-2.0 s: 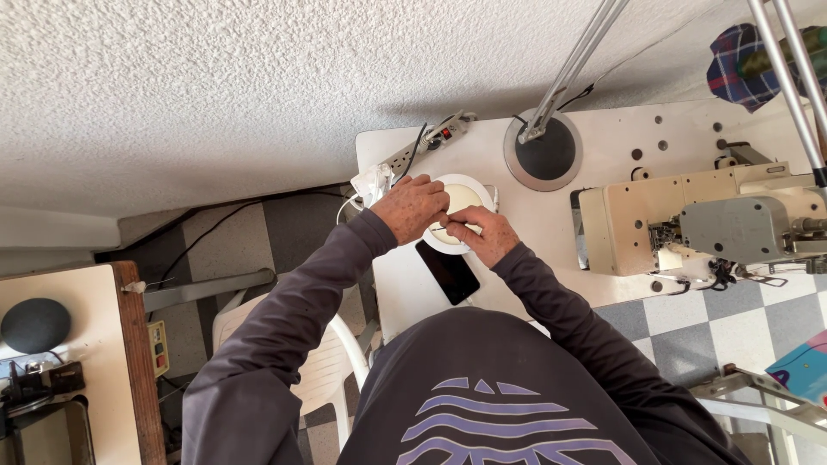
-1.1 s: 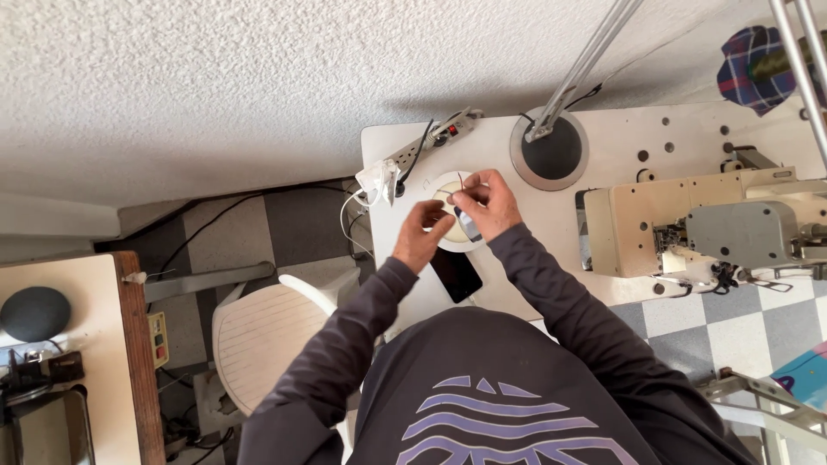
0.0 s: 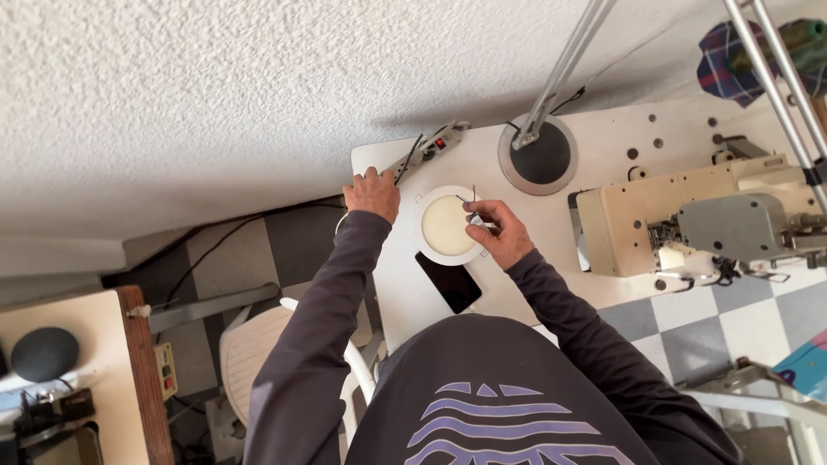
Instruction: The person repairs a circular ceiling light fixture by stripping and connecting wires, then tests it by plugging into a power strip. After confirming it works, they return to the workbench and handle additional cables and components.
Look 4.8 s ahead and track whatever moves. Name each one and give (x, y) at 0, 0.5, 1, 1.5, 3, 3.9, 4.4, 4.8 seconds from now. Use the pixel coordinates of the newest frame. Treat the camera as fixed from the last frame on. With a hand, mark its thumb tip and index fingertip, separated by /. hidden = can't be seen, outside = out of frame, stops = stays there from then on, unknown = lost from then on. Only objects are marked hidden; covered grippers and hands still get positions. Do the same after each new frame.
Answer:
white and blue LED driver with wires: (479, 221) (529, 221) (498, 211) (453, 194) (455, 209) (445, 230) (442, 232) (446, 226)
white power strip: (420, 154) (433, 152) (434, 163) stops
black plug with cord: (395, 182) (417, 184) (392, 190) (391, 181) (400, 184) stops
left hand: (395, 192)/(385, 182) (414, 193)/(408, 192) (379, 180)/(376, 179) (389, 190)/(392, 165) (427, 223)/(414, 200) (431, 209)/(426, 205) (431, 203)/(426, 204) (422, 207)/(416, 184)
right hand: (464, 228)/(471, 205) (514, 220)/(514, 205) (479, 220)/(482, 193) (433, 208)/(436, 182) (441, 219)/(434, 201) (431, 208)/(434, 201) (434, 195)/(444, 188) (428, 193)/(437, 189)

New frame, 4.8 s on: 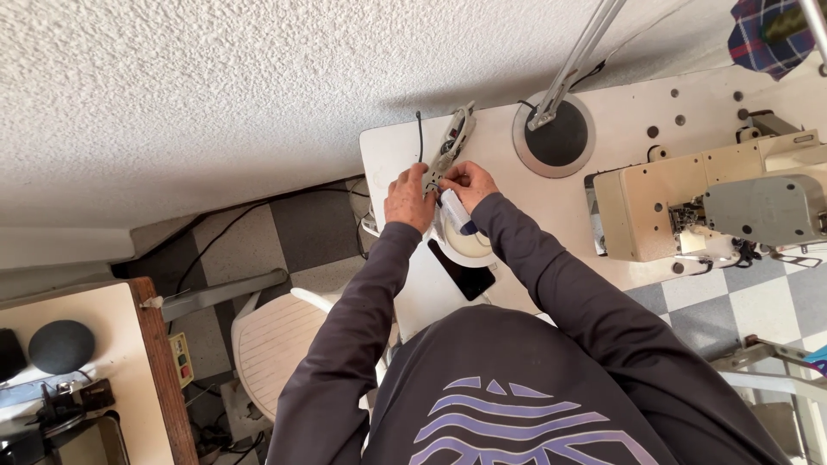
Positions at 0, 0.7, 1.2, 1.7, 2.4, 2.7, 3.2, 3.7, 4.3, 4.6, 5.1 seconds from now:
white and blue LED driver with wires: (457, 213) (439, 214) (436, 216) (421, 211) (442, 203) (450, 187) (449, 163) (439, 166) stops
white power strip: (446, 152) (448, 134) stops
left hand: (432, 195)/(426, 171) (419, 186)/(417, 182) (420, 193)/(422, 188) (415, 188)/(417, 186) (411, 188)/(412, 185) (411, 186)/(412, 185) (419, 186)/(416, 183) (421, 185)/(421, 181) stops
right hand: (438, 180)/(447, 175) (437, 196)/(435, 185) (435, 220)/(438, 203) (434, 206)/(429, 194) (487, 233)/(485, 222) (505, 200)/(517, 198) (494, 178)/(508, 149) (431, 183)/(424, 166) (438, 182)/(441, 175) stops

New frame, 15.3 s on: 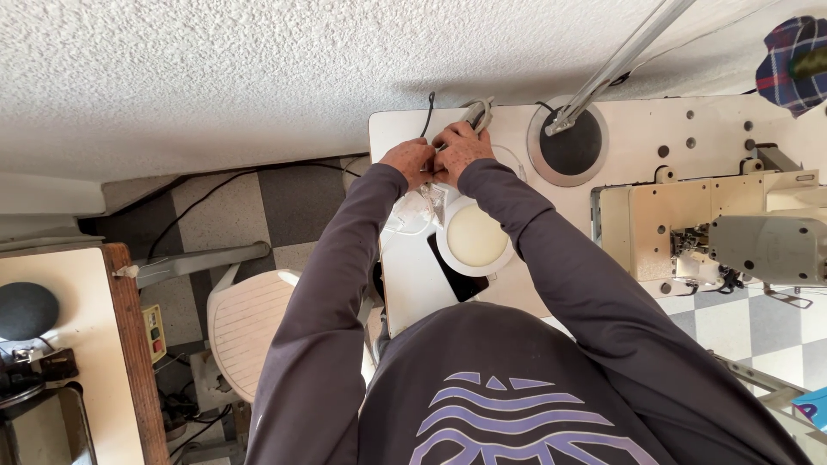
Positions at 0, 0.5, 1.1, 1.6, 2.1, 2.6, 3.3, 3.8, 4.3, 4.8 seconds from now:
white and blue LED driver with wires: hidden hidden (460, 157) (459, 156) (460, 155) (461, 157) (469, 150) (477, 145) (496, 183) (500, 212)
left hand: (432, 180)/(429, 168) (431, 179)/(428, 163) (429, 178)/(426, 168) (427, 176)/(424, 168) (428, 176)/(425, 166) (430, 178)/(427, 168) (431, 176)/(427, 163) (443, 166)/(440, 157) (485, 208)/(481, 200) (501, 241)/(502, 238)
right hand: (435, 177)/(441, 173) (439, 169)/(442, 169) (496, 246)/(520, 219) (510, 239)/(519, 230) (512, 235)/(520, 228) (504, 223)/(516, 202) (444, 190)/(439, 162) (451, 183)/(453, 158) (514, 236)/(533, 218) (511, 237)/(511, 244)

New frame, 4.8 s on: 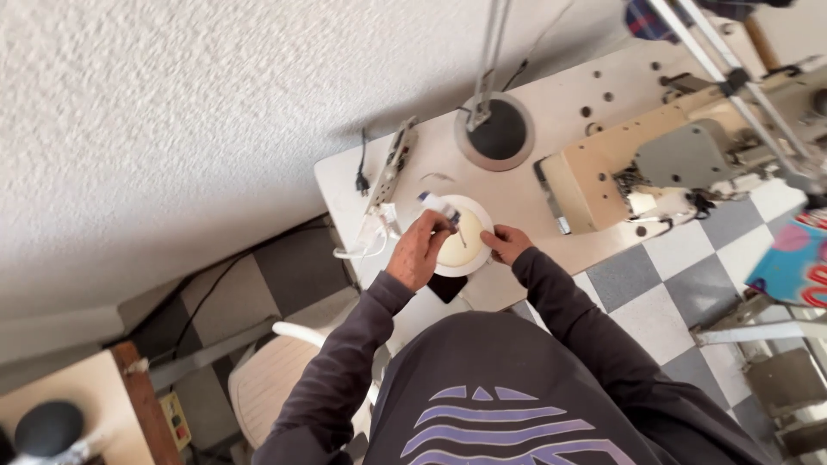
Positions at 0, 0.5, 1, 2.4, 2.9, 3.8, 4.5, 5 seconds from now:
round white LED panel light: (456, 235) (536, 274) (604, 359) outside outside outside outside outside
white and blue LED driver with wires: (438, 207) (508, 253) (643, 384) outside outside outside outside outside
left hand: (448, 231)/(448, 228) (503, 276)/(501, 272) (640, 393)/(640, 388) outside outside outside outside outside
right hand: (479, 233)/(484, 239) (585, 270)/(572, 270) (652, 370)/(637, 376) outside outside outside outside outside

